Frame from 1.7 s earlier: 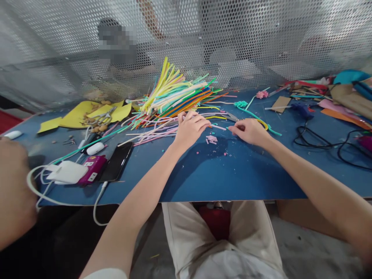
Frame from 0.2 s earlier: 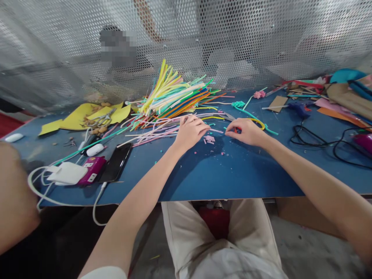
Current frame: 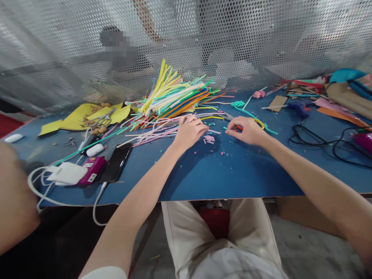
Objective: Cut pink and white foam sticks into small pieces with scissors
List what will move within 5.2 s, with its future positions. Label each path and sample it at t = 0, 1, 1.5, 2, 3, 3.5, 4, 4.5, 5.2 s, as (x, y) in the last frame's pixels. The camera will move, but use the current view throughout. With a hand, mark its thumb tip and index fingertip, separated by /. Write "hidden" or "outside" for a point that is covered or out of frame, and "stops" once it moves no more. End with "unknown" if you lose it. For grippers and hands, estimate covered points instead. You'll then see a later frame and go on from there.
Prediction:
pale pink foam stick: (212, 131) (212, 123) (214, 129) (227, 108) (215, 111) (224, 113) (227, 110) (223, 117) (225, 112)
left hand: (208, 130)/(209, 130) (206, 124)/(207, 123) (213, 130)/(215, 128) (208, 128)/(209, 127) (210, 129)/(210, 131) (212, 127)/(209, 126) (205, 141)/(206, 137) (207, 140)/(207, 136) (216, 132)/(216, 134)
right hand: (228, 132)/(231, 133) (235, 118)/(235, 118) (222, 132)/(221, 135) (230, 122)/(230, 125) (218, 128)/(218, 128) (214, 130)/(212, 127) (219, 127)/(217, 128) (219, 133)/(216, 134) (217, 128)/(214, 132)

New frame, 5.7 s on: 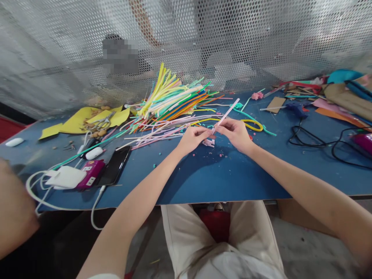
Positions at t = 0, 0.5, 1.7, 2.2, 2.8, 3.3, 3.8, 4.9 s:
scissors with red and yellow handles: (238, 122) (238, 122) (233, 123) (237, 125) (242, 112) (232, 125) (220, 134) (219, 135)
pale pink foam stick: (226, 115) (224, 116) (212, 107) (200, 100) (197, 100) (201, 99) (215, 109) (218, 112)
left hand: (214, 132)/(216, 135) (213, 133)/(216, 137) (210, 128)/(211, 129) (200, 121)/(203, 120) (198, 120)/(201, 120) (198, 120)/(201, 121) (204, 127)/(206, 130) (207, 130)/(207, 135)
right hand: (216, 128)/(216, 129) (215, 130)/(215, 131) (232, 121)/(231, 121) (243, 132)/(246, 129) (247, 119)/(253, 120) (223, 135)/(233, 130) (214, 147)/(222, 141) (214, 149)/(225, 142)

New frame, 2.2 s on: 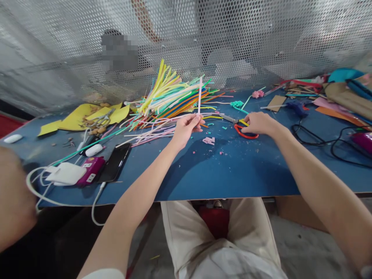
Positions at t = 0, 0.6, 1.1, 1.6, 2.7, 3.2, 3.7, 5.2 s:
scissors with red and yellow handles: (237, 122) (242, 110) (233, 122) (220, 132) (219, 133) (217, 132) (233, 114) (229, 116)
pale pink foam stick: (200, 97) (197, 97) (201, 96) (216, 106) (219, 109) (210, 106) hidden (194, 122)
left hand: (200, 118)/(203, 117) (199, 117)/(201, 117) (198, 117)/(201, 118) (204, 125)/(206, 127) (207, 127)/(207, 132) (208, 127)/(208, 130) (210, 133)/(211, 132) (198, 130)/(195, 133)
right hand: (243, 130)/(245, 127) (247, 117)/(253, 118) (224, 133)/(233, 128) (214, 144)/(222, 139) (214, 146)/(225, 139) (220, 144)/(224, 141) (222, 126)/(229, 125) (220, 125)/(224, 125)

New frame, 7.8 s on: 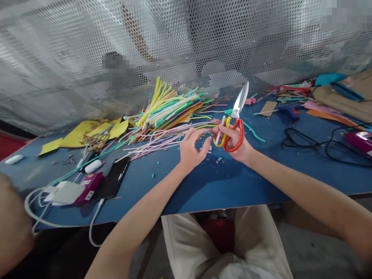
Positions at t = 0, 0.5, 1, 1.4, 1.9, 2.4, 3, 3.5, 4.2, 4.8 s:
scissors with red and yellow handles: (235, 117) (226, 122) (242, 111) (238, 112) (245, 105) (246, 104) (238, 109) (240, 109) (240, 109) (220, 126)
pale pink foam stick: (220, 129) (213, 139) (226, 124) (224, 127) (236, 119) (237, 118) (231, 123) (232, 123) (232, 124) (225, 134)
left hand: (210, 139)/(210, 132) (212, 140)/(210, 139) (204, 131)/(204, 133) (219, 142)/(215, 144) (150, 104)/(148, 109) (132, 140)/(127, 133) (147, 144)/(140, 142) unknown
right hand: (219, 126)/(216, 121) (212, 139)/(207, 131) (225, 122)/(223, 118) (222, 123)/(220, 119) (233, 118)/(234, 115) (233, 116)/(236, 114) (228, 123)/(228, 121) (228, 120)/(228, 120) (228, 121)/(228, 121) (221, 135)/(224, 135)

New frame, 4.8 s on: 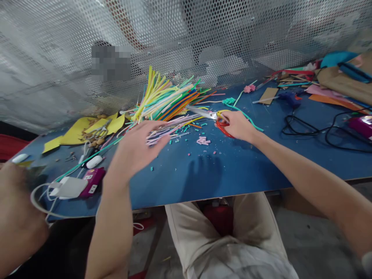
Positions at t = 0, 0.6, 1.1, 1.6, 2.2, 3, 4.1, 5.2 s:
scissors with red and yellow handles: (215, 116) (222, 108) (215, 127) (220, 118) (230, 105) (223, 114) hidden (213, 132)
pale pink foam stick: (220, 125) (215, 134) (210, 134) (210, 125) (214, 114) (211, 124) (193, 108) (205, 113)
left hand: (165, 138)/(163, 126) (202, 141)/(200, 141) (196, 139)/(196, 139) (196, 137)/(200, 136) (201, 132)/(201, 130) (205, 134)/(207, 134) (198, 124)/(200, 123) (200, 129)/(201, 129)
right hand: (217, 126)/(220, 126) (217, 118)/(226, 120) (221, 134)/(226, 134) (216, 131)/(224, 130) (217, 119)/(217, 117) (208, 129)/(211, 130) unknown

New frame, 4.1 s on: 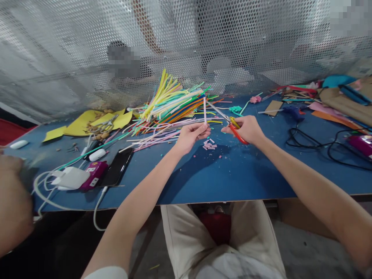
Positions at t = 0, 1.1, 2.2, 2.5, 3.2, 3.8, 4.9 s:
scissors with red and yellow handles: hidden (222, 135) (220, 137) (219, 137) (218, 137) (232, 118) (218, 132)
pale pink foam stick: (205, 111) (217, 116) (215, 119) (214, 118) (208, 120) (217, 141) (215, 141)
left hand: (209, 127)/(209, 126) (211, 132)/(210, 132) (208, 133)/(209, 133) (207, 133)/(207, 133) (207, 133)/(207, 132) (213, 139)/(211, 141) (208, 145)/(209, 145)

